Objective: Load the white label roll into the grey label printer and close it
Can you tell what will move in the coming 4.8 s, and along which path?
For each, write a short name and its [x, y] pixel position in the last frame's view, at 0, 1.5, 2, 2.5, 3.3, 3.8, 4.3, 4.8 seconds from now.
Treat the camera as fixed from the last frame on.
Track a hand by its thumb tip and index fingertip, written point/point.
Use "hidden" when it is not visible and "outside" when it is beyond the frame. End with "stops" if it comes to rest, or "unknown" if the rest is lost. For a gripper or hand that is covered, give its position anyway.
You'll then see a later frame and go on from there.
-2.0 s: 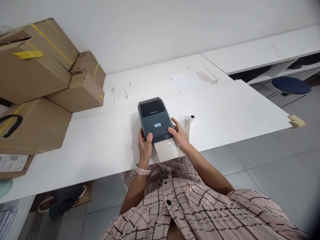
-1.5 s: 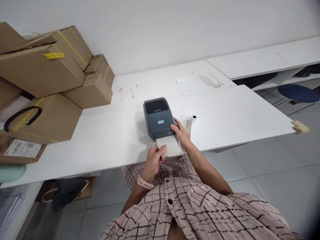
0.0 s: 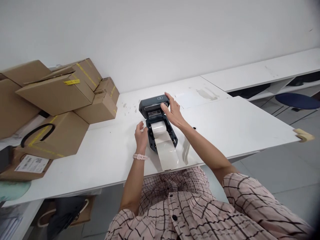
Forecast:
large white label roll: [158, 128] [180, 116] [178, 119] stops
small white label roll: [194, 129] [194, 129] [193, 131] [158, 130] stops
left hand: [146, 127]/[143, 121] [150, 134]/[150, 130] [150, 133]/[150, 129] [150, 133]/[150, 129] [155, 131]/[151, 128] [155, 131]/[153, 129] [156, 134]/[153, 131] [145, 143]/[147, 139]
right hand: [163, 103]/[164, 92] [179, 118]/[178, 104] [194, 135]/[188, 131] [160, 131]/[154, 128] [162, 147]/[155, 146] [159, 151]/[156, 143] [163, 131]/[159, 120] [166, 92]/[157, 96]

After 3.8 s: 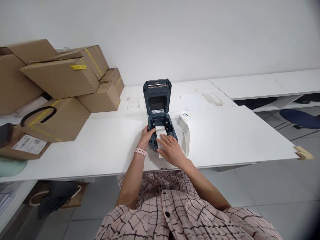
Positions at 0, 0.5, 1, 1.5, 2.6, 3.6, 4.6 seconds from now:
grey label printer: [159, 118] [159, 118] [161, 122] [162, 129] [162, 127] [160, 121] [160, 120]
small white label roll: [160, 129] [160, 129] [160, 129] [160, 129] [165, 152] [160, 129] [219, 132]
left hand: [156, 129]/[154, 126] [157, 132]/[154, 129] [145, 139]/[147, 135] [159, 134]/[154, 128] [167, 153]/[164, 161] [155, 128]/[150, 122] [151, 129]/[148, 120]
right hand: [158, 149]/[156, 140] [166, 129]/[163, 118] [175, 90]/[164, 93] unknown

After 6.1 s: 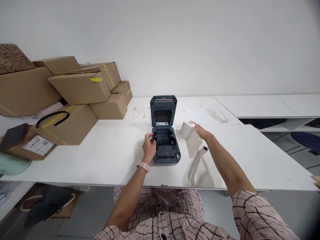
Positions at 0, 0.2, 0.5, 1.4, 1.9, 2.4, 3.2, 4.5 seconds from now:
grey label printer: [164, 132] [164, 132] [164, 128] [163, 130] [163, 130] [166, 141] stops
large white label roll: [187, 130] [175, 131] [164, 139] [169, 172] stops
left hand: [154, 141]/[153, 135] [153, 142]/[153, 134] [153, 142]/[151, 132] [155, 140]/[154, 134] [162, 153]/[150, 143] [152, 146]/[147, 141] [160, 156]/[151, 147] unknown
right hand: [186, 129]/[183, 124] [176, 132]/[171, 124] [162, 147]/[158, 137] [162, 161]/[157, 152] [179, 99]/[178, 95] [177, 143]/[176, 136] [175, 150]/[179, 142] [177, 157]/[185, 143]

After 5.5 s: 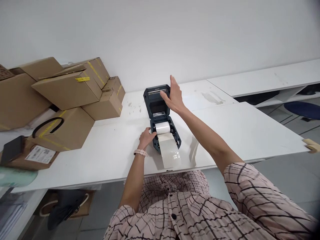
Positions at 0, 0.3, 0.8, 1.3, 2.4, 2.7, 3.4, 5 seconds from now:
grey label printer: [161, 120] [160, 117] [162, 122] [161, 121] [161, 119] [160, 119] [161, 120] [165, 131]
large white label roll: [162, 127] [162, 127] [177, 120] [187, 121] stops
small white label roll: [203, 133] [203, 133] [203, 133] [203, 133] [161, 132] [161, 132] [162, 132] [169, 155]
left hand: [155, 133]/[151, 129] [155, 134]/[155, 134] [154, 133]/[155, 134] [154, 133]/[154, 135] [154, 133]/[155, 130] stops
right hand: [162, 93]/[169, 76] [161, 131]/[153, 119] [181, 127]/[170, 111] [189, 124]/[186, 114] [162, 134]/[157, 129] [166, 143]/[161, 143] [165, 145]/[160, 143] [173, 132]/[175, 123]

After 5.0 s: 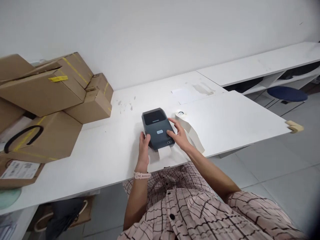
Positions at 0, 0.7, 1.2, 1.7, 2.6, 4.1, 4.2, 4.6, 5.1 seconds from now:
grey label printer: [158, 129] [158, 130] [158, 129] [158, 127] [152, 117] [152, 119] stops
large white label roll: [181, 116] [181, 116] [181, 116] [181, 116] [181, 116] [181, 116] [181, 116] [180, 116] [154, 117]
small white label roll: [165, 152] [165, 152] [165, 152] [165, 150] [155, 127] [201, 124] [202, 124] [197, 126] [197, 126]
right hand: [167, 129]/[168, 119] [168, 131]/[170, 122] [164, 137]/[161, 124] [176, 135]/[177, 123] [158, 127]/[156, 129] [200, 130]/[195, 125] [201, 129]/[195, 122] [186, 121]/[179, 111] [161, 124]/[154, 115]

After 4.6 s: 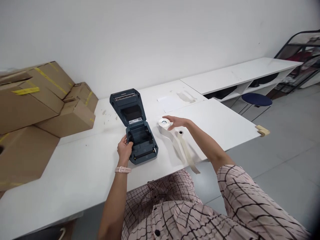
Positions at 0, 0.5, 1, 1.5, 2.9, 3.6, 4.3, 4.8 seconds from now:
grey label printer: [138, 129] [139, 130] [137, 126] [137, 127] [136, 130] [141, 141] [141, 140] [138, 141]
large white label roll: [165, 125] [136, 129] [139, 137] [139, 136] [139, 136] [139, 136] [150, 168] [149, 170]
left hand: [132, 144]/[128, 135] [132, 143]/[129, 135] [131, 143]/[129, 135] [132, 143]/[129, 134] [139, 159]/[127, 150] [136, 151]/[133, 143] [148, 169]/[150, 173] [134, 169]/[137, 171]
right hand: [169, 131]/[163, 120] [143, 136]/[136, 127] [141, 143]/[136, 133] [141, 162]/[137, 154] [136, 90]/[130, 94] [150, 146]/[156, 135] [152, 146]/[156, 135] [140, 154]/[136, 146]

